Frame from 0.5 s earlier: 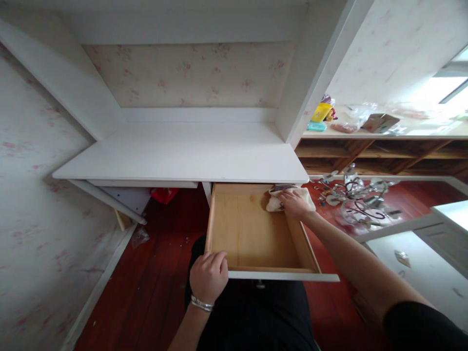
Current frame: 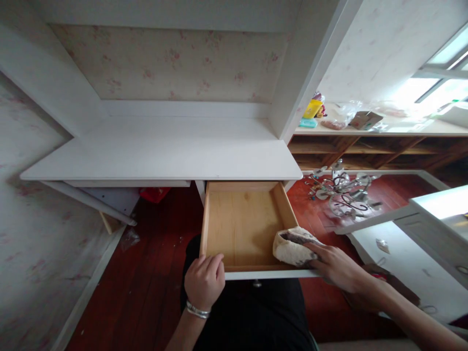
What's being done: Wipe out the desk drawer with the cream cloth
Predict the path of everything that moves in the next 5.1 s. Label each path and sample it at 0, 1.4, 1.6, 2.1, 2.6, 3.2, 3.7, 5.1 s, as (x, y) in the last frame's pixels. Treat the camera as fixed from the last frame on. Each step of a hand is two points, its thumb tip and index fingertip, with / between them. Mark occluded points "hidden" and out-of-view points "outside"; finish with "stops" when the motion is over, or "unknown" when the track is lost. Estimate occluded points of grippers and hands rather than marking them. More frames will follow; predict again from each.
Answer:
cream cloth with dark pattern: (294, 248) (193, 246) (201, 203) (194, 232) (219, 285) (288, 274) (203, 272) (334, 237)
wooden desk drawer with white front: (249, 230) (250, 231) (248, 232) (250, 230) (250, 229) (250, 228) (250, 228) (249, 188)
left hand: (218, 259)/(224, 257) (190, 281)/(194, 276) (191, 277)/(195, 272) (194, 275)/(197, 273) unknown
right hand: (312, 257)/(298, 245) (207, 254)/(193, 252) (211, 206)/(201, 203) (206, 242)/(198, 240) (241, 304)/(223, 291) (303, 295)/(281, 281) (200, 299)/(185, 285) (347, 237)/(349, 230)

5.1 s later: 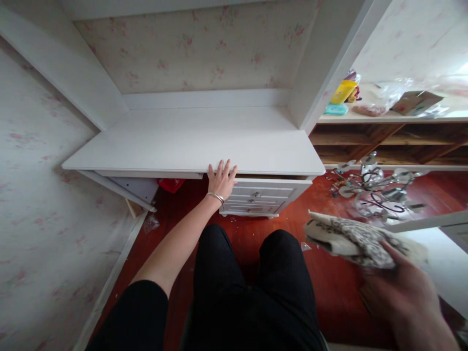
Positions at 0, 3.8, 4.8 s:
cream cloth with dark pattern: (358, 242) (279, 189) (235, 140)
right hand: (375, 244)/(378, 236) (282, 179)/(283, 175) (244, 148)/(242, 147)

